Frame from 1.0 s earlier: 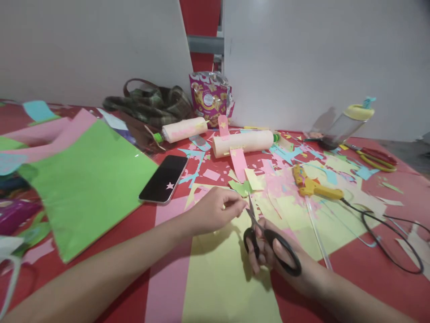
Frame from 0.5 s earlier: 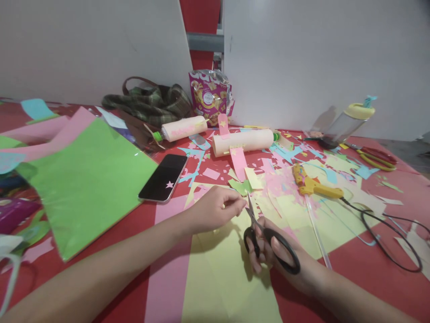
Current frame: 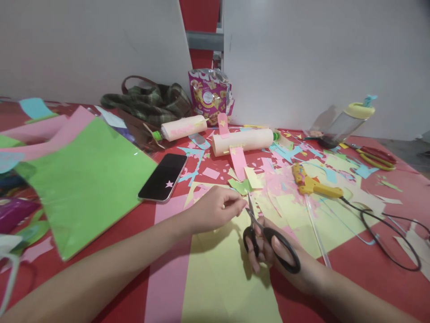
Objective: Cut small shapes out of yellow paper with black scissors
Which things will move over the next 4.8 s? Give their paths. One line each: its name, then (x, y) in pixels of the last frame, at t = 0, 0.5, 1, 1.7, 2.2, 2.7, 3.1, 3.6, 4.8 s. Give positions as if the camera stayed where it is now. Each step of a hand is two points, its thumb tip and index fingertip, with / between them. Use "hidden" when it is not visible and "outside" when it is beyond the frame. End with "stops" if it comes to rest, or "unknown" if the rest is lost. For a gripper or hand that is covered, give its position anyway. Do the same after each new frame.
black-handled scissors: (260, 231) (259, 231) (259, 231) (259, 231) (257, 231) (257, 230) (255, 230) (252, 230) (250, 232)
small pink paper star: (247, 202) (246, 201) (246, 202) (249, 206) (249, 208) (248, 208) (248, 209) stops
left hand: (245, 202)/(231, 215) (244, 203)/(230, 214) (245, 202)/(231, 214) (247, 204)/(237, 221) (247, 206)/(236, 222) (248, 207)/(236, 225) (246, 207)/(233, 226) (248, 210)/(243, 232) (248, 211)/(247, 235)
right hand: (272, 240)/(265, 248) (269, 237)/(259, 250) (269, 238)/(260, 245) (268, 237)/(261, 246) (262, 236)/(257, 248) (262, 240)/(255, 230) (259, 239)/(259, 250) (259, 242)/(257, 244) (253, 245)/(254, 246)

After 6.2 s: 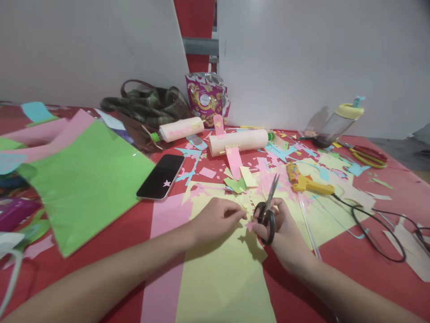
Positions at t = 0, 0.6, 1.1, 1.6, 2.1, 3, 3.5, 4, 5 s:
black-handled scissors: (267, 207) (265, 209) (263, 209) (263, 211) (257, 216) (259, 216) (268, 209) stops
small pink paper star: (251, 227) (248, 228) (246, 229) (246, 229) (243, 236) (246, 234) (251, 223) (250, 219) (249, 225)
small yellow paper star: (245, 214) (202, 194) hidden hidden hidden hidden hidden hidden hidden
yellow paper strip: (249, 178) (249, 178) (249, 178) (249, 178) (249, 178) (246, 180) (241, 202) (246, 208) (248, 211)
left hand: (243, 213)/(240, 228) (204, 197)/(198, 200) (198, 200)/(197, 201) (222, 230)/(222, 204) (230, 202)/(234, 193) (247, 179)/(250, 179) (237, 219)/(244, 213) (241, 237)/(250, 221) (240, 238)/(251, 222)
right hand: (252, 223)/(268, 212) (251, 227)/(266, 213) (249, 228)/(264, 215) (249, 229)/(265, 215) (244, 236)/(259, 219) (248, 234)/(261, 218) (254, 223)/(269, 212) stops

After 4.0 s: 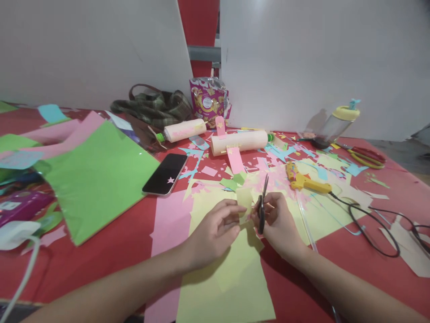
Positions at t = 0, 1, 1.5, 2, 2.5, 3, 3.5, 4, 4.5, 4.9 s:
small pink paper star: (249, 214) (248, 219) (246, 226) stops
yellow paper strip: (245, 203) (246, 205) (245, 209) (242, 210) (241, 209) (241, 209) (243, 211) (242, 211) (241, 211) (238, 213)
left hand: (239, 228)/(248, 215) (239, 229)/(249, 215) (246, 227)/(241, 217) (245, 224)/(242, 238) (245, 223)/(242, 236) (245, 224)/(244, 237) (246, 226)/(242, 243) (246, 227)/(243, 258) (247, 226)/(243, 255) (246, 227)/(242, 253)
right hand: (253, 218)/(264, 206) (251, 220)/(265, 206) (249, 226)/(263, 209) (249, 221)/(262, 210) (252, 220)/(264, 208) (252, 218)/(264, 209) (247, 229)/(260, 212) (250, 221)/(264, 211) stops

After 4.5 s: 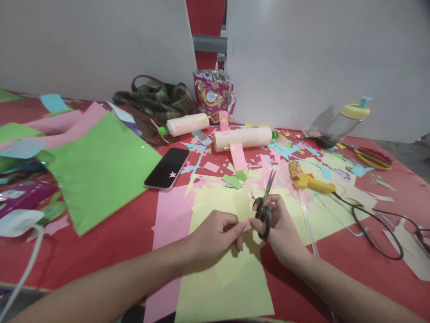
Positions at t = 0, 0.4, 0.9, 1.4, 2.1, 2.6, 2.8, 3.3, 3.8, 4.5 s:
black-handled scissors: (265, 206) (263, 208) (265, 205) (264, 207) (261, 209) (260, 211) (261, 209) (259, 208) (259, 210) (280, 193)
small pink paper star: (247, 224) (246, 226) (247, 224) (244, 224) (244, 225) (243, 227) (242, 224) (238, 213) (230, 198) (256, 202)
yellow paper strip: (243, 208) (240, 210) (238, 210) (238, 208) (243, 206) (247, 207) (247, 206) (239, 195) (232, 178) (263, 188)
left hand: (249, 223)/(244, 252) (248, 224)/(242, 250) (248, 222)/(243, 250) (248, 221)/(242, 247) (244, 222)/(241, 241) (243, 222)/(237, 243) (243, 220)/(237, 239) (239, 209)/(235, 230) (233, 195)/(229, 215) (256, 197)/(246, 214)
right hand: (251, 218)/(265, 209) (250, 221)/(265, 211) (252, 218)/(265, 208) (249, 222)/(265, 210) (248, 228)/(263, 211) (248, 229)/(262, 211) (248, 226)/(262, 211) (249, 221)/(261, 210) (257, 227)/(262, 215) (266, 202)/(278, 197)

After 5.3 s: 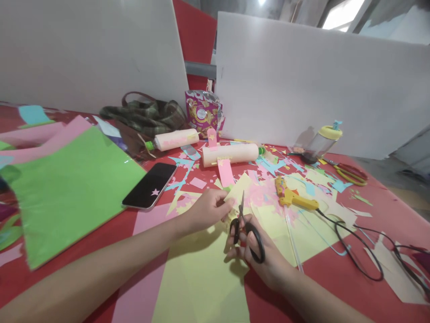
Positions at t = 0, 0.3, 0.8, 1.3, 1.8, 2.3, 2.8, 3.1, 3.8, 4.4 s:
black-handled scissors: (243, 225) (241, 225) (241, 229) (240, 231) (238, 235) (235, 238) (235, 241) (233, 245) (232, 250) (248, 224)
small pink paper star: (232, 204) (232, 204) (233, 204) (232, 205) (228, 206) (222, 209) (219, 215) (214, 217) (207, 225) (224, 224)
yellow paper strip: (239, 190) (239, 190) (240, 190) (240, 190) (238, 194) (234, 199) (236, 212) (233, 219) hidden hidden
small yellow paper piece: hidden hidden hidden hidden hidden hidden hidden hidden (205, 231) (224, 230)
left hand: (235, 200)/(226, 217) (234, 202)/(225, 217) (234, 202)/(224, 217) (235, 202)/(224, 218) (230, 205)/(216, 221) (224, 211)/(207, 221) (223, 221)/(206, 228) (219, 224)/(200, 229) (209, 233)/(189, 230) (226, 225)/(211, 234)
right hand: (251, 235)/(246, 231) (249, 236)/(244, 232) (242, 234)/(246, 234) (241, 240)/(246, 235) (237, 247)/(245, 240) (237, 249)/(241, 242) (236, 256)/(240, 245) (232, 259)/(239, 250) (226, 274)/(240, 253) (246, 232)/(249, 228)

